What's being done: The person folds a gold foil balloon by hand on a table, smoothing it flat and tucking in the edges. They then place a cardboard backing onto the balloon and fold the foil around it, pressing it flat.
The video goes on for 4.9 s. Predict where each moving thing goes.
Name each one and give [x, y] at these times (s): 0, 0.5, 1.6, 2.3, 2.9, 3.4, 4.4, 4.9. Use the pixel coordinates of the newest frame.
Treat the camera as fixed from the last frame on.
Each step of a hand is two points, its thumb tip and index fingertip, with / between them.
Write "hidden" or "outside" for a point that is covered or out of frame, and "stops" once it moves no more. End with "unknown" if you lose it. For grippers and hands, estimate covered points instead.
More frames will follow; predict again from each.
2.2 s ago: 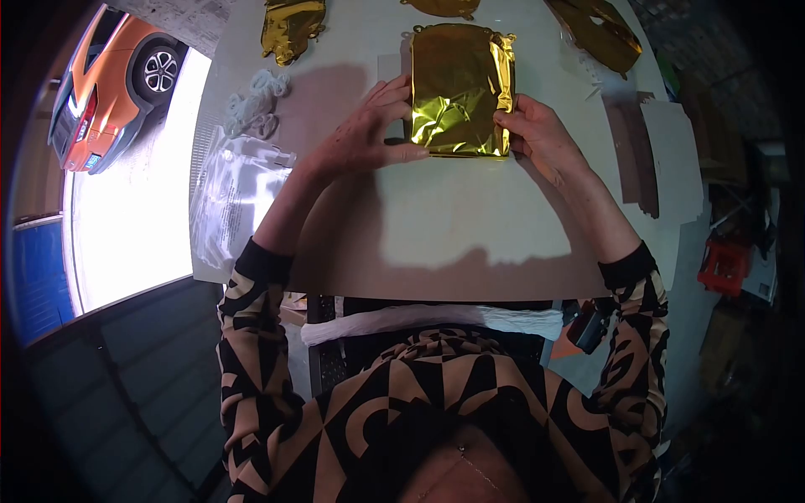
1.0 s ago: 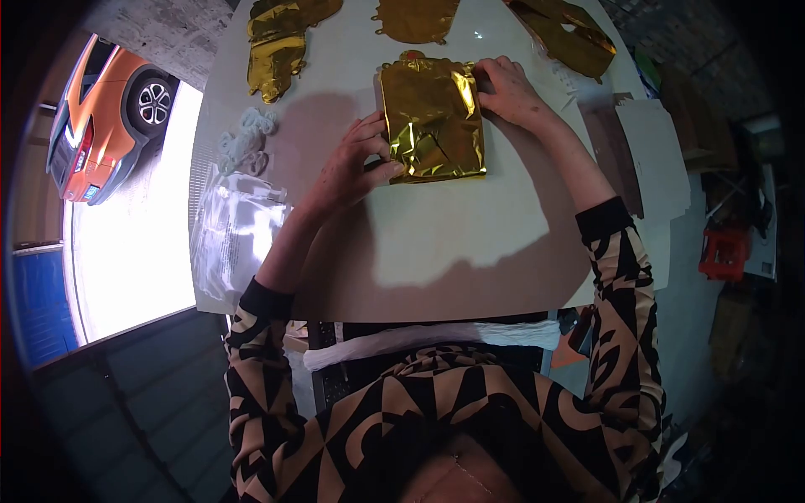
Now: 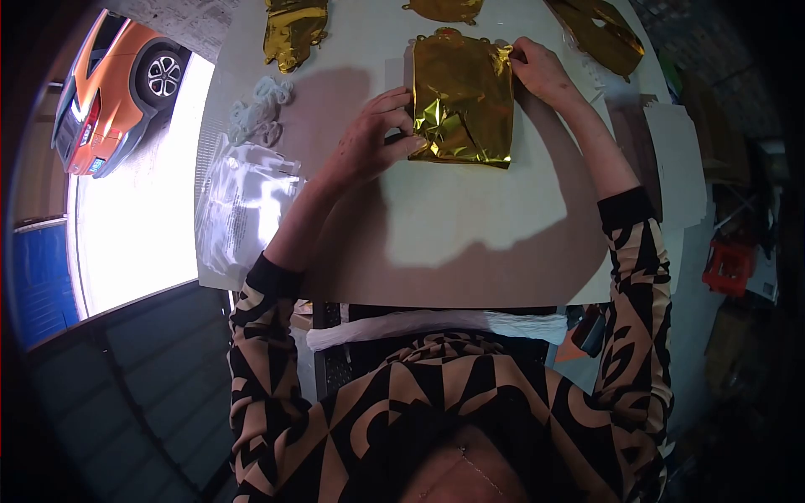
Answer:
left hand: [419, 145]/[404, 138] [420, 143]/[407, 136] [418, 135]/[408, 130] [417, 128]/[406, 124] [414, 127]/[408, 102] [406, 152]/[399, 147] [415, 89]/[406, 92] [471, 115]/[472, 69]
right hand: [509, 57]/[512, 51] [509, 56]/[514, 53] [500, 160]/[513, 167] [495, 162]/[510, 167] [494, 160]/[508, 164] [492, 163]/[507, 161] [497, 159]/[507, 157] [499, 158]/[507, 155]

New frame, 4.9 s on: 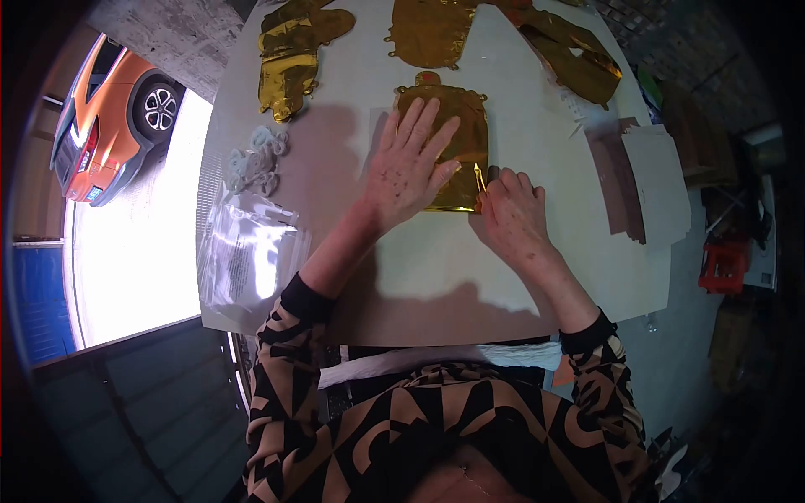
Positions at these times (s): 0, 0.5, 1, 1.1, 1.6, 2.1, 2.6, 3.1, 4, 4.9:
left hand: [455, 165]/[454, 120] [456, 171]/[451, 125] [456, 157]/[449, 109] [454, 153]/[447, 107] [449, 151]/[445, 113] [450, 156]/[451, 123] [421, 126]/[423, 92] [451, 137]/[455, 105] [444, 136]/[449, 99] [404, 189]/[397, 142]
right hand: [483, 202]/[491, 198] [484, 192]/[494, 187] [481, 120]/[492, 127] [480, 116]/[489, 124] [476, 113]/[482, 119] [465, 133]/[474, 106] [446, 198]/[462, 142] [445, 200]/[462, 142] [445, 144]/[463, 95] [449, 135]/[463, 93]

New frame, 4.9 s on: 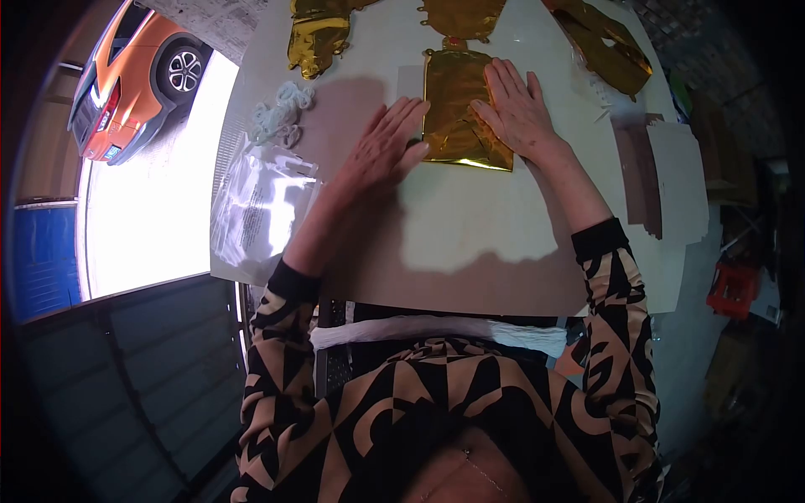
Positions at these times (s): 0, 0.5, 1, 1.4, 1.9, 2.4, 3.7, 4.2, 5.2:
gold foil balloon: [463, 109] [462, 107] [463, 107] [467, 106] [466, 105] [468, 105] [473, 111] [472, 170] [472, 227]
cardboard backing card printed FALL: [410, 84] [410, 84] [410, 84] [410, 84] [410, 84] [410, 84] [411, 108] [406, 175] [406, 234]
left hand: [426, 148]/[423, 103] [422, 187]/[426, 137] [420, 187]/[434, 151] unknown

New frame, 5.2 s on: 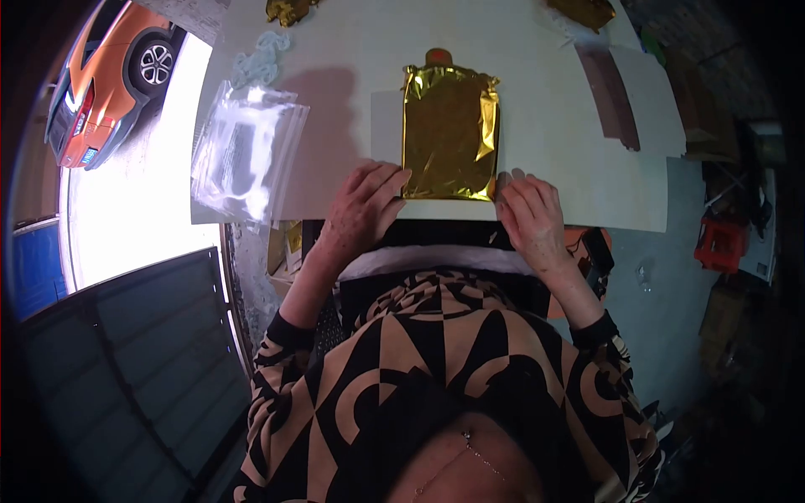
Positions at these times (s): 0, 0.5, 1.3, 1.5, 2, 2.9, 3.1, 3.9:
cardboard backing card printed FALL: [386, 127] [383, 128] [370, 109] stops
left hand: [398, 203]/[407, 172] [399, 201]/[406, 174] [457, 151]/[453, 102] [455, 148]/[448, 101] [450, 147]/[449, 102] [450, 144]/[445, 100] [449, 141]/[445, 99] [408, 109]/[392, 82]
right hand: [504, 205]/[507, 189] [486, 206]/[473, 179] [487, 207]/[472, 179] [488, 207]/[471, 179] [458, 185]/[457, 126] [466, 102]/[460, 59] [476, 169]/[474, 116] [472, 191]/[471, 143]

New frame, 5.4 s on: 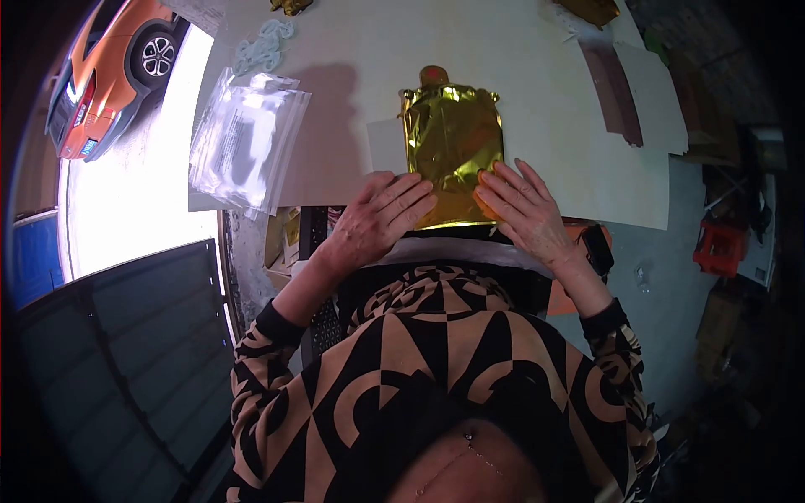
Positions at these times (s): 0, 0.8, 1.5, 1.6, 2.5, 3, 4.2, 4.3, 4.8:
gold foil balloon: [453, 155] [448, 120] [449, 116] [451, 116] [452, 123] [460, 120] [451, 119] stops
cardboard backing card printed FALL: [387, 147] [438, 111] [440, 105] [440, 106] [516, 130] [580, 64] [491, 18] stops
left hand: [403, 217]/[431, 198] [404, 58]/[401, 64] [465, 95]/[470, 56] [468, 95]/[471, 56] [469, 94]/[470, 58] [459, 82]/[457, 40] [396, 105]/[405, 69] [396, 103]/[409, 69] [389, 110]/[412, 73]
right hand: [501, 221]/[479, 188] [482, 67]/[477, 72] [480, 58]/[478, 65] [492, 59]/[493, 66] [550, 103]/[548, 101] [657, 90]/[652, 81] [494, 85]/[494, 96] [492, 83]/[494, 97] [484, 76]/[490, 90]

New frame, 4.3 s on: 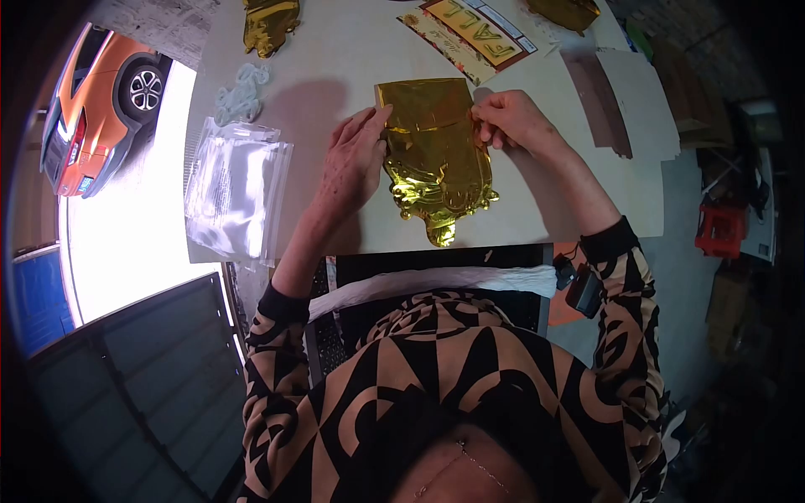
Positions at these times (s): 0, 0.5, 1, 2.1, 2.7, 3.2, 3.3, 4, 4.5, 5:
left hand: [376, 144]/[386, 108] [370, 151]/[389, 112] [368, 154]/[392, 114] [388, 110]/[384, 86] [379, 86]/[380, 80] [379, 85]/[381, 79] [380, 86]/[382, 78] [410, 95]/[412, 66] [442, 123]/[437, 84] [441, 126]/[432, 85]

